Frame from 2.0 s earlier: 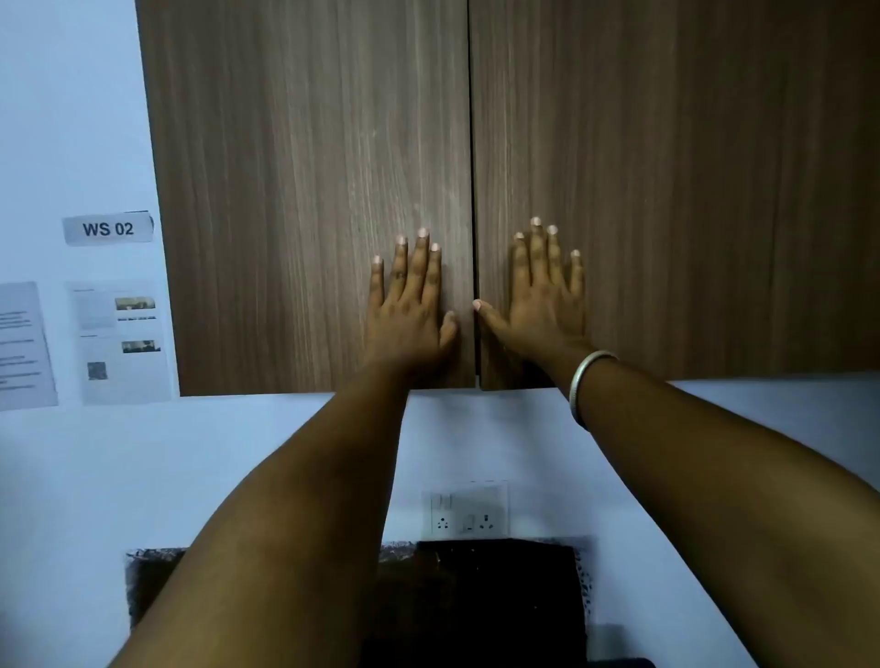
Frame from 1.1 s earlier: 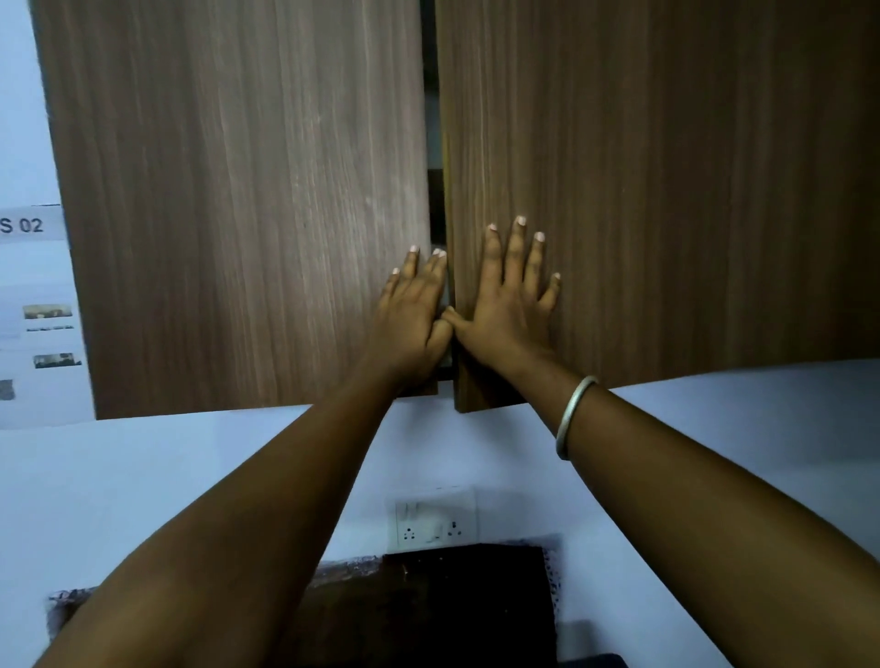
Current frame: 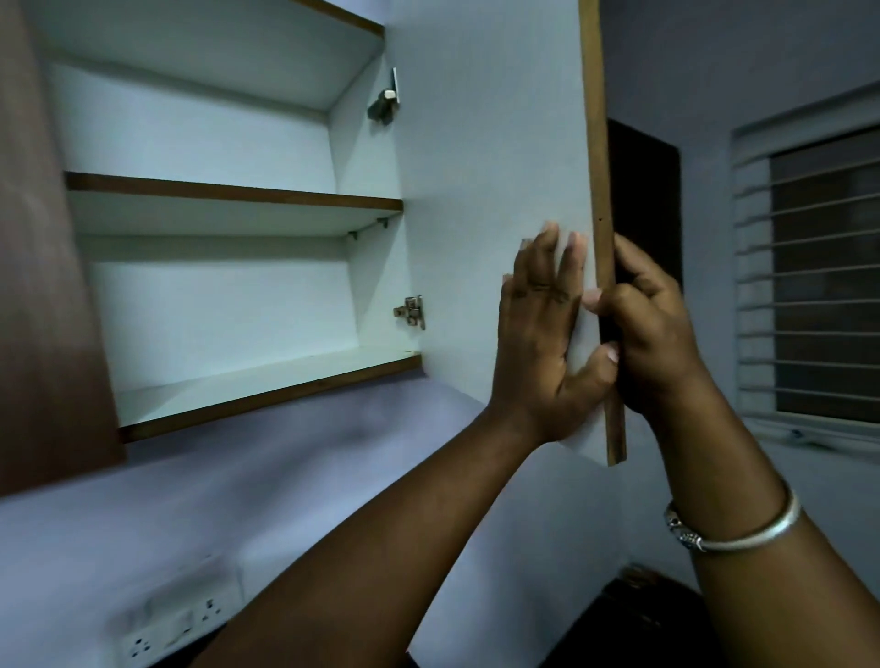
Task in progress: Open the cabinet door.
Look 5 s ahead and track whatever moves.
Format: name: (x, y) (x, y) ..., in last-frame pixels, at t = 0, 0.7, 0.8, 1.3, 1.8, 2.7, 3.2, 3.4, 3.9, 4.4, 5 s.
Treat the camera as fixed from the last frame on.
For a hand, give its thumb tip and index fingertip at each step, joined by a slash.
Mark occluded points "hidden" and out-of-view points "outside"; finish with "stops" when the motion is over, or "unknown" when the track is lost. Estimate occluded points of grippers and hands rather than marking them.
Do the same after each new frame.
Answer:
right-hinged wooden cabinet door: (502, 207) (539, 186) (540, 189) (552, 216) (552, 216) hidden hidden hidden hidden hidden hidden
left-hinged wooden cabinet door: (44, 262) (44, 262) (44, 262) (44, 262) (44, 262) outside hidden hidden hidden hidden hidden
left hand: (600, 332)/(555, 242) (698, 321)/(673, 245) (693, 316)/(671, 246) (486, 350)/(498, 283) (149, 351)/(113, 269) outside unknown
right hand: (580, 291)/(566, 231) (689, 278)/(668, 271) (686, 281)/(668, 273) (489, 309)/(493, 288) (89, 310)/(128, 296) outside unknown

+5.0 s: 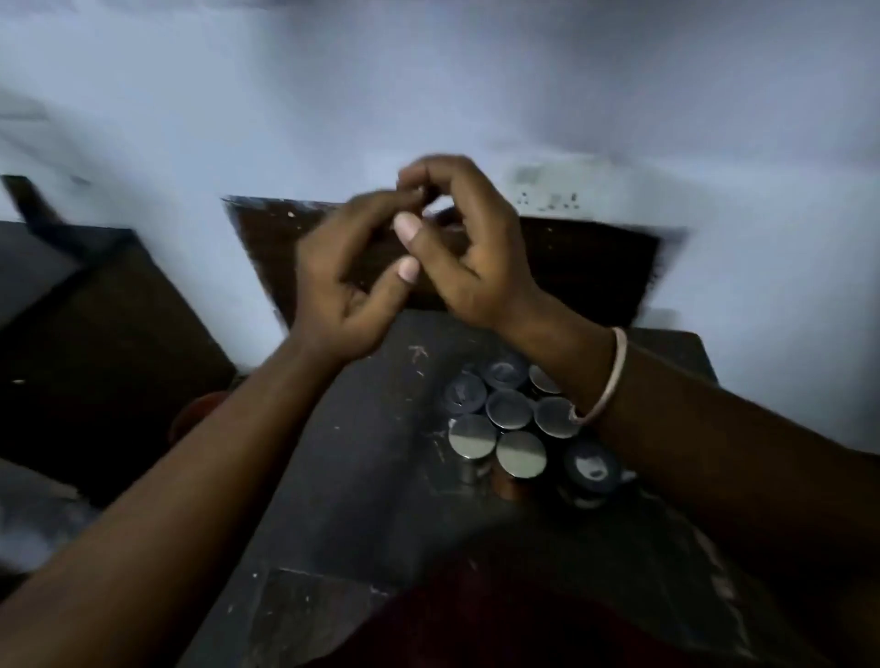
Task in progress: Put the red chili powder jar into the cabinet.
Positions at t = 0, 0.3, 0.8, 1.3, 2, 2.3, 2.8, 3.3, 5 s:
red chili powder jar: (518, 467) (518, 467) (524, 464) (599, 282) (672, 232) (660, 233) (628, 219) outside outside
left hand: (410, 247)/(408, 207) (513, 412)/(528, 381) (509, 481)/(515, 429) (546, 218)/(576, 207) (593, 127)/(630, 109) (621, 127)/(620, 106) (592, 113)/(601, 92) outside outside
right hand: (413, 204)/(416, 175) (517, 399)/(513, 380) (505, 474)/(524, 430) (611, 222)/(613, 206) (699, 195)/(700, 93) (722, 164)/(693, 97) (691, 149)/(672, 87) outside unknown

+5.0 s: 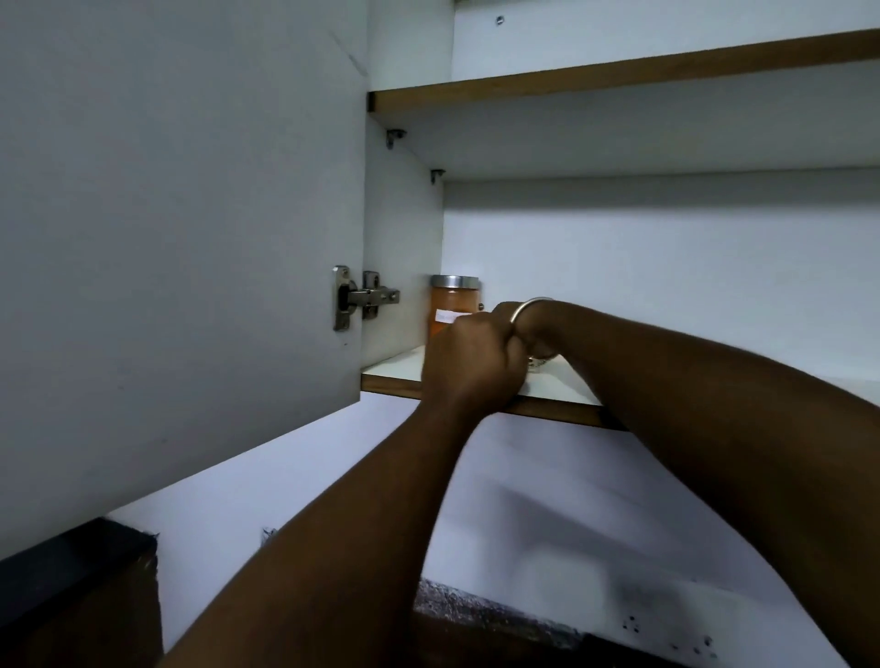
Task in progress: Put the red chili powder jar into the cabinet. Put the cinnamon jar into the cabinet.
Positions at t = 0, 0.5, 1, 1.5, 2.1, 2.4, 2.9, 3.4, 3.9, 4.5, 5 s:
cinnamon jar with steel lid: hidden hidden hidden hidden hidden hidden hidden hidden hidden outside (537, 297)
left hand: (510, 337)/(507, 346) (613, 434)/(642, 417) outside outside outside unknown

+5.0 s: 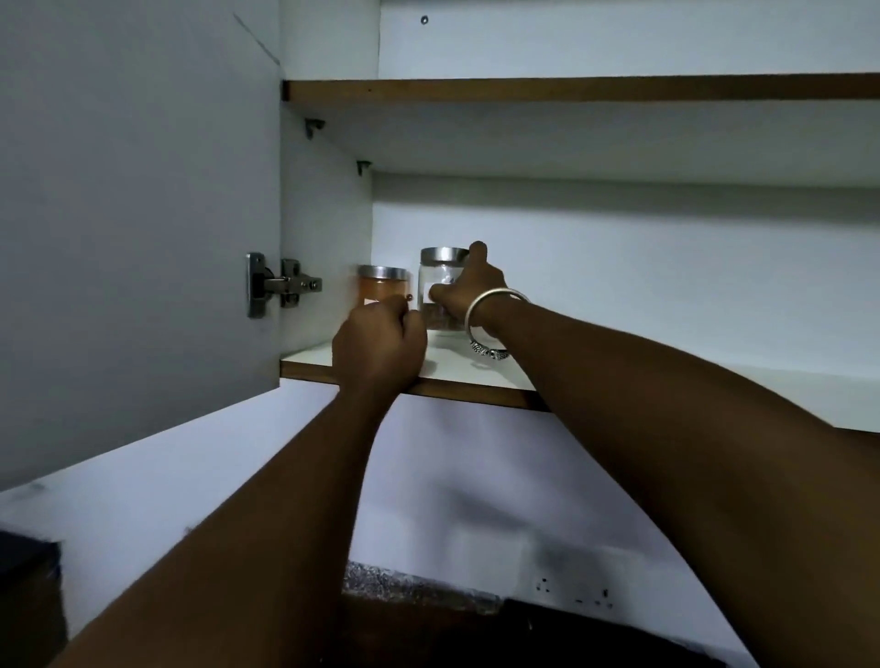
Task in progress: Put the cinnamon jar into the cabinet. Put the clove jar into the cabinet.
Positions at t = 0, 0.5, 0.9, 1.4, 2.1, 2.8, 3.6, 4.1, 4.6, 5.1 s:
cinnamon jar with steel lid: (444, 289) (425, 302) stops
clove jar with steel lid: outside outside outside outside outside outside outside outside outside (583, 300)
left hand: (403, 310)/(405, 330) (395, 317)/(397, 332) (400, 317)/(401, 334) (479, 358)/(471, 386) outside outside outside outside outside (480, 255)/(523, 300)
right hand: (430, 290)/(463, 260) (417, 310)/(455, 269) (422, 324)/(451, 321) (471, 426)/(487, 409) outside outside outside outside outside (559, 310)/(614, 238)

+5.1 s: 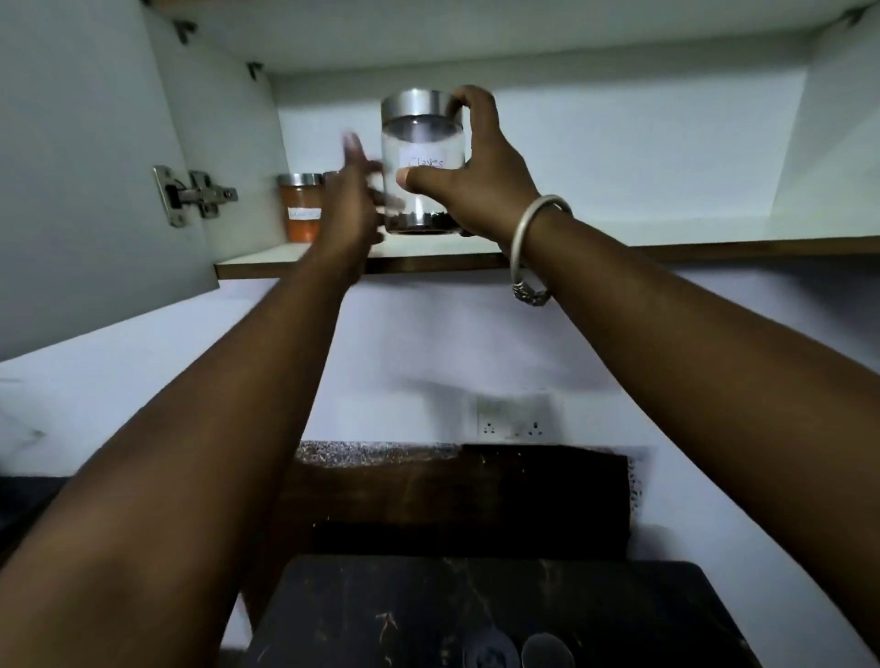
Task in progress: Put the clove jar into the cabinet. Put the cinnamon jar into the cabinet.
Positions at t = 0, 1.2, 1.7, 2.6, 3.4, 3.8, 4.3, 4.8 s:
clove jar with steel lid: (424, 163) (388, 199) stops
cinnamon jar with steel lid: hidden hidden hidden outside (531, 660) (608, 640) (616, 634) (591, 576)
left hand: (351, 139)/(400, 177) (381, 232)/(386, 242) (375, 230)/(377, 246) outside (494, 613)/(483, 551) (533, 563)/(527, 479) (546, 553)/(540, 472) (527, 493)/(515, 420)
right hand: (404, 173)/(447, 107) (379, 210)/(414, 159) (417, 250)/(432, 209) outside (509, 580)/(513, 573) (664, 557)/(618, 489) (660, 540)/(617, 476) (632, 519)/(611, 407)

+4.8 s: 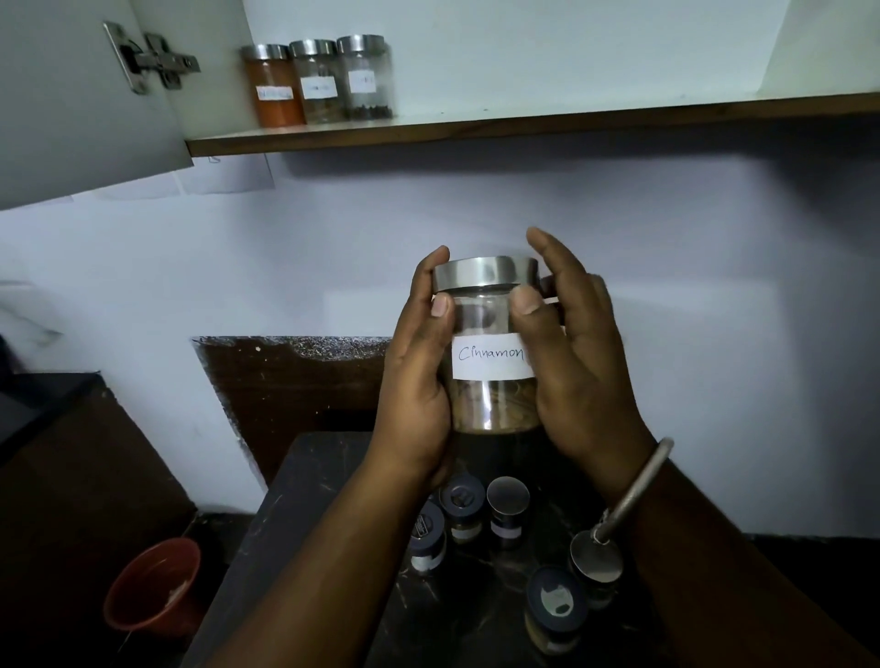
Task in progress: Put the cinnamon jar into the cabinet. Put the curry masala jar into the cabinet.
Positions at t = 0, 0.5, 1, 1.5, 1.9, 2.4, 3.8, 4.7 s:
cinnamon jar with steel lid: (491, 346) (471, 135) (431, 23) (408, 74) stops
masala jar with dark lid: (555, 610) hidden hidden hidden hidden hidden (499, 496) (515, 404)
left hand: (450, 296)/(453, 254) (432, 90)/(435, 66) (374, 105)/(380, 110) (380, 107)/(387, 96) (381, 103)/(388, 107) (388, 88)/(398, 108) (471, 440)/(505, 442) (464, 343)/(503, 335)
right hand: (520, 295)/(529, 232) (430, 168)/(507, 40) (403, 52)/outside (398, 96)/(425, 12) (410, 98)/(452, 31) (415, 149)/(442, 113) (476, 470)/(498, 415) (565, 343)/(537, 310)

